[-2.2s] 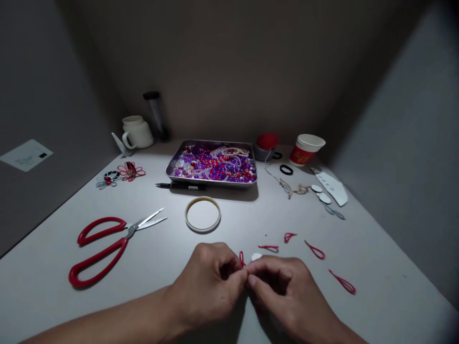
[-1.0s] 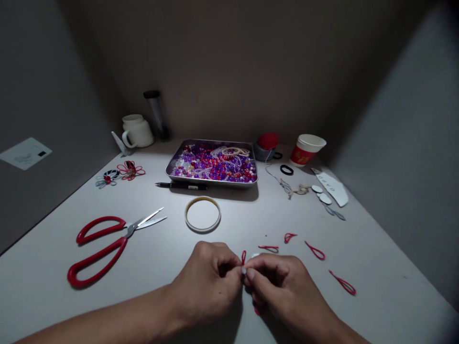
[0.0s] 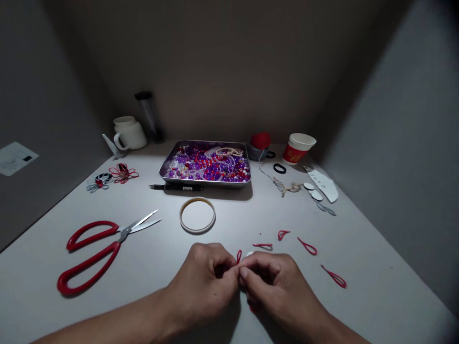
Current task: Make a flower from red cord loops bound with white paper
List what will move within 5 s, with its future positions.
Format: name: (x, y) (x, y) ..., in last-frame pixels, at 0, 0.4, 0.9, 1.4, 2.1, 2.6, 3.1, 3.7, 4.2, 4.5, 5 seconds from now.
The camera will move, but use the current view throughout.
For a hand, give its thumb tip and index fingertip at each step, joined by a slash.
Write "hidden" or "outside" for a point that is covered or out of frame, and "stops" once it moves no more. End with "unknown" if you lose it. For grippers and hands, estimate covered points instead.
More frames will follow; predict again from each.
left hand: (237, 266)/(239, 283) (235, 267)/(239, 284) (232, 265)/(237, 287) (235, 269)/(239, 286) (234, 262)/(234, 273) (236, 268)/(238, 284) (232, 266)/(237, 282) (237, 267)/(238, 285) (232, 269)/(237, 287) (232, 263)/(238, 276) (238, 266)/(239, 278)

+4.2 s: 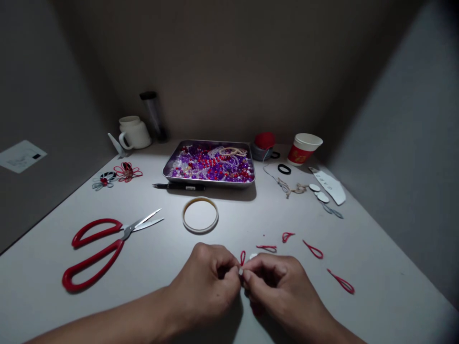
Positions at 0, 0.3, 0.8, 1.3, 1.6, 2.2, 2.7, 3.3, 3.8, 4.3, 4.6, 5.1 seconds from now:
small white paper strip: (241, 271) (241, 268) (243, 268) (243, 269) (244, 269) (242, 267) (240, 266) (240, 265) (239, 264) (239, 263) (238, 260) (245, 262)
left hand: (234, 270)/(239, 289) (235, 265)/(240, 278) (241, 268)/(241, 280) (243, 266)/(245, 281) (241, 264)/(242, 280) (235, 268)/(237, 284) (234, 268)/(239, 280) (232, 272)/(234, 284) (237, 267)/(237, 273) (235, 265)/(236, 269) (231, 263)/(233, 267) (240, 266)/(240, 270)
right hand: (243, 272)/(240, 284) (243, 266)/(241, 279) (243, 271)/(243, 284) (243, 265)/(246, 282) (240, 267)/(241, 278) (241, 270)/(236, 280) (241, 264)/(236, 274) (243, 270)/(235, 278) (241, 263)/(243, 276) (244, 261)/(245, 273) (253, 257)/(249, 240) (245, 260)/(262, 252)

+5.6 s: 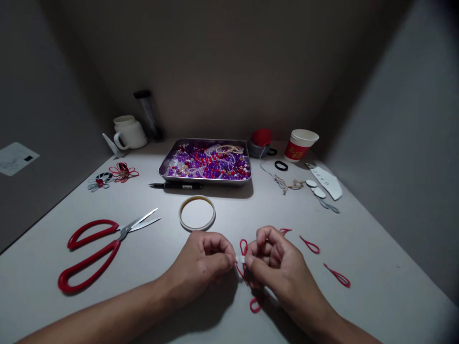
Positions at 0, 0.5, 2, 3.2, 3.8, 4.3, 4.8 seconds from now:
red cord loop: (244, 249) (244, 249) (236, 249) (236, 255) (235, 253) (230, 252) (235, 246)
left hand: (233, 263)/(234, 267) (238, 263)/(235, 265) (233, 265)/(233, 267) (240, 270)/(236, 277) (241, 266)/(235, 274) (242, 259)/(232, 268) (236, 251)/(231, 261)
right hand: (243, 257)/(261, 250) (244, 254)/(261, 248) (240, 267)/(236, 274) (241, 268)/(243, 281) (237, 265)/(241, 280) (234, 261)/(241, 275) (241, 256)/(245, 271)

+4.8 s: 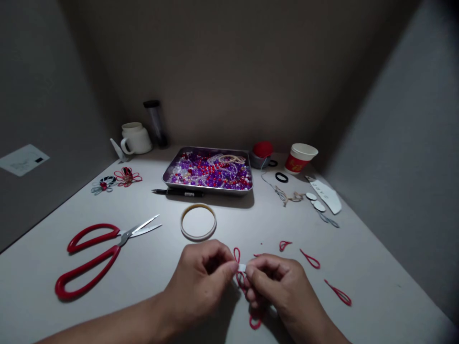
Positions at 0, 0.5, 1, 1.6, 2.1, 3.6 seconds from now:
red cord loop: (237, 257) (235, 265) (240, 266) (241, 266) (238, 260) (238, 249)
small white paper strip: (242, 268) (240, 283) hidden hidden (235, 273) (233, 258)
left hand: (238, 261)/(233, 272) (236, 279)/(230, 298) (236, 289)/(235, 300) (235, 285)/(235, 302) (234, 277)/(234, 291) (228, 257)/(226, 272)
right hand: (243, 267)/(246, 283) (239, 280)/(236, 292) (240, 281)/(237, 295) (239, 281)/(239, 295) (236, 273)/(239, 287) (258, 263)/(242, 249)

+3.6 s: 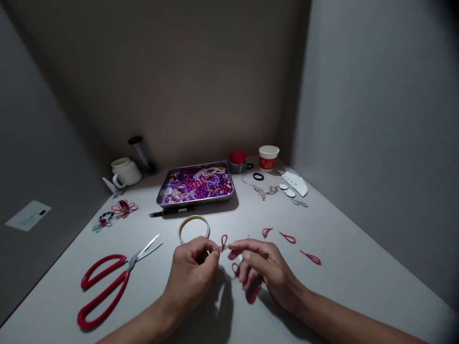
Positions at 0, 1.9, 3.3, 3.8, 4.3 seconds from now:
red cord loop: (224, 243) (243, 251) (243, 268) (240, 266) (239, 256)
left hand: (218, 251)/(218, 263) (233, 266)/(232, 285) (246, 266)/(242, 278) (241, 259)/(244, 278) (240, 256)/(235, 269)
right hand: (240, 249)/(230, 243) (244, 247)/(248, 255) (246, 270)/(241, 265) (245, 262)/(246, 265) (245, 260)/(245, 242)

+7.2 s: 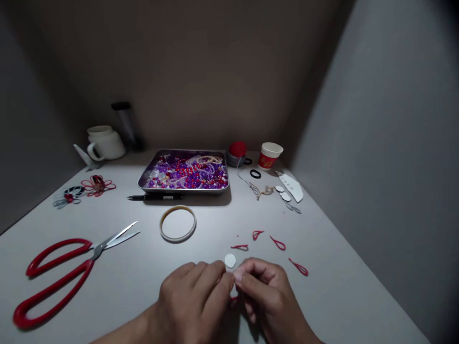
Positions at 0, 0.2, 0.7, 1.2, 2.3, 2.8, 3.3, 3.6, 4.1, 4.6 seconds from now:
red cord loop: hidden hidden (232, 279) (213, 289) (228, 279) (225, 276) (222, 272) (228, 272) (229, 276) (230, 256)
left hand: (222, 296)/(237, 282) (222, 300)/(235, 289) (230, 283)/(225, 290) (218, 289)/(220, 285) (224, 279)/(229, 289) (220, 278)/(222, 282) (226, 258)/(228, 261) (231, 273)/(229, 282) (228, 279)/(229, 283) (234, 265)/(231, 268)
right hand: (233, 269)/(239, 289) (232, 273)/(232, 288) (237, 286)/(229, 287) (246, 278)/(238, 260) (231, 277)/(233, 296) (240, 287)/(227, 272) (236, 271)/(235, 281) (232, 273)/(230, 280) (234, 279)/(233, 287) (233, 258)/(232, 272)

